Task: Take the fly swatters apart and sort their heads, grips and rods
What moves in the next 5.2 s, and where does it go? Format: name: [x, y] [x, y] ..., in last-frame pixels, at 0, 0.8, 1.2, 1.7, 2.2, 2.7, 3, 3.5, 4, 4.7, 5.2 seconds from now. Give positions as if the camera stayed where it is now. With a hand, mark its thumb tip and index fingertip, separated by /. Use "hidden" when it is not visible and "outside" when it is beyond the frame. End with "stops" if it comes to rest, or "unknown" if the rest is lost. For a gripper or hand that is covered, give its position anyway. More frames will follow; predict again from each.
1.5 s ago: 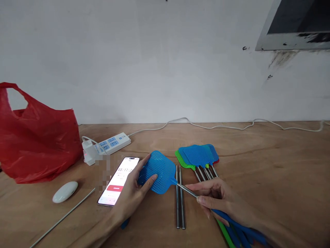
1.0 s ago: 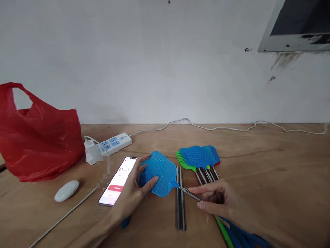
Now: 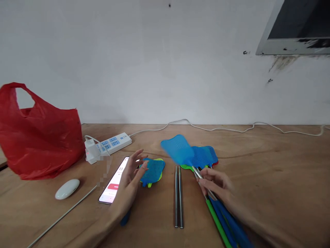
blue fly swatter: [197, 174] [189, 176] [187, 181] [189, 193] [194, 187] [189, 198] [187, 197] [186, 194] [188, 184] [212, 172] [210, 175]
left hand: [147, 162]/[146, 152] [167, 187]/[166, 198] [168, 191]/[164, 197] [174, 200]/[169, 205] [154, 197]/[151, 200] [165, 202]/[158, 207] [162, 202]/[159, 206] [156, 202]/[155, 207] [163, 194]/[160, 200] [168, 182]/[162, 194] [143, 177]/[132, 188]
right hand: [197, 178]/[198, 183] [190, 204]/[178, 193] [197, 183]/[188, 179] [195, 192]/[196, 198] [219, 182]/[217, 187] [200, 193]/[200, 200] [197, 196]/[193, 190] [217, 174]/[210, 167] [224, 160]/[216, 166] [204, 157]/[206, 172] [203, 163]/[209, 173]

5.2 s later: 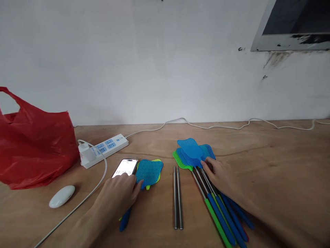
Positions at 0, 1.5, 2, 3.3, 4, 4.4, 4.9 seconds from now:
blue fly swatter: [208, 174] [223, 177] stops
blue swatter head: [149, 172] [149, 172] [149, 172] [149, 172] [151, 172] [157, 179] [157, 178]
blue swatter grip: [125, 219] [151, 215] [151, 212] [170, 197] [198, 202] [210, 210] [211, 214]
steel rod: [180, 198] [180, 198] [176, 199] [199, 178] [203, 164] [199, 167] [198, 170]
left hand: [141, 180]/[130, 191] [146, 226]/[145, 224] [153, 209]/[148, 213] [172, 201]/[172, 203] [161, 183]/[160, 176] [157, 183]/[156, 171] [163, 188]/[155, 176]
right hand: [201, 162]/[207, 172] [183, 190]/[183, 193] [177, 187]/[183, 190] [194, 180]/[190, 180] [200, 166]/[198, 176] [198, 168]/[197, 178] [196, 171]/[196, 181]

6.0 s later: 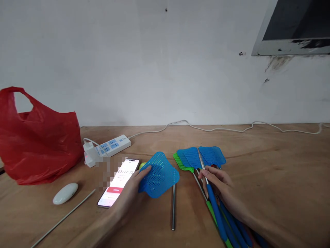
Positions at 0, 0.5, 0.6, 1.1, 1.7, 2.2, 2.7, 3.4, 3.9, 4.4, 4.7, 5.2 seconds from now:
blue swatter head: [158, 175] [155, 163] [155, 163] [157, 166] [158, 172] [183, 148] [202, 155] [195, 156] stops
blue swatter grip: [217, 212] [228, 214] [229, 221] [233, 225] [231, 232] [225, 224] [220, 225] stops
steel rod: [203, 166] [192, 180] [190, 185] [189, 190] [190, 195] [200, 180] [209, 182] hidden hidden hidden hidden hidden
lime swatter grip: [130, 193] [130, 193] [130, 193] [130, 193] [130, 193] [130, 193] [130, 193] [135, 183] [141, 210] [148, 226] [166, 196] [165, 200]
left hand: [153, 166]/[157, 167] [158, 172]/[153, 162] [158, 173]/[150, 159] [158, 172]/[150, 158] [160, 174]/[151, 163] [156, 170]/[151, 156] [164, 189]/[168, 190] [154, 185]/[147, 194] [150, 183]/[143, 192] [151, 209]/[153, 213] [167, 199]/[172, 191] [176, 215]/[170, 195]
right hand: [201, 168]/[199, 179] [195, 184]/[190, 188] [193, 192]/[187, 187] [193, 197]/[188, 190] [191, 200]/[185, 196] [196, 181]/[194, 168] [207, 181]/[203, 182] [205, 179]/[201, 181] [203, 179]/[200, 182] stops

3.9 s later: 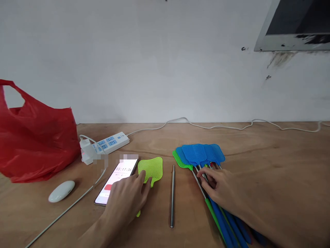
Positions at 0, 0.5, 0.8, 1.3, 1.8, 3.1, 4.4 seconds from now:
steel rod: [172, 196] [172, 196] [172, 196] [173, 196] [179, 188] [191, 178] [225, 162]
lime swatter grip: [139, 209] [146, 225] [165, 196] [163, 198] [163, 203] [161, 197] [199, 183]
left hand: [148, 180]/[141, 190] [150, 207]/[151, 211] [165, 197]/[171, 189] [174, 212]/[168, 192] [166, 207]/[163, 212] [169, 196]/[166, 207] [165, 192]/[166, 179]
right hand: [202, 177]/[199, 180] [201, 178]/[198, 181] [201, 178]/[198, 181] [201, 178]/[198, 181] [200, 178]/[198, 182] [206, 164]/[205, 167] [227, 157]/[223, 158]

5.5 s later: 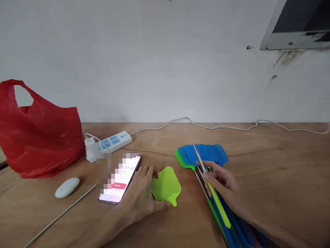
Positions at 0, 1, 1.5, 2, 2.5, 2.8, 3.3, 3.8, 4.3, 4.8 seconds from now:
blue fly swatter: hidden hidden hidden [228, 175] [228, 175] [228, 175] [228, 175] [228, 175] [225, 175] [219, 173]
steel rod: [201, 163] [199, 163] [195, 183] [193, 190] [193, 190] [194, 190] [194, 196] [199, 183] [196, 184] [196, 184]
lime swatter grip: [220, 206] [222, 208] [242, 221] [248, 226] [246, 223] [246, 225] [244, 234] [222, 232] [213, 222] [213, 222]
lime swatter head: [166, 185] [168, 184] [166, 176] [162, 170] [160, 170] [158, 168] [159, 172] [184, 153] stops
left hand: [167, 200]/[157, 181] [168, 202]/[160, 182] [168, 190]/[163, 168] [165, 179]/[160, 164] [165, 181]/[157, 160] [164, 179]/[154, 155] [164, 179]/[155, 156] [164, 181]/[166, 169] [170, 193]/[176, 184] [177, 200]/[182, 180]
right hand: [202, 171]/[196, 166] [202, 172]/[195, 168] [202, 191]/[188, 174] [204, 203]/[187, 183] [202, 203]/[187, 184] [199, 202]/[187, 184] [195, 205]/[184, 187] [200, 189]/[192, 189] [221, 170]/[218, 167] [225, 174]/[214, 171]

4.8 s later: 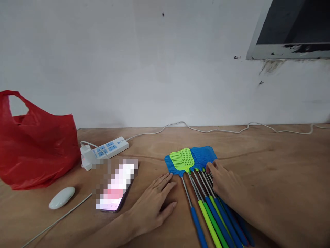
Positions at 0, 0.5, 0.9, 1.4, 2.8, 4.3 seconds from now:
blue fly swatter: [214, 176] [204, 177] [195, 184] [195, 184] [195, 184] hidden
red swatter head: hidden [210, 155] [210, 155] [209, 155] [189, 154] [170, 168]
rod with red grip: hidden hidden [241, 232] [235, 218] [237, 205] [223, 223]
left hand: [174, 205]/[179, 185] [175, 203]/[180, 185] [175, 203]/[179, 185] [174, 203]/[178, 185] [176, 201]/[180, 186] [163, 162]/[162, 169]
right hand: [220, 176]/[210, 174] [200, 173]/[197, 177] [214, 170]/[210, 167] [216, 177]/[212, 172] [199, 169]/[200, 169] [188, 183]/[196, 203]

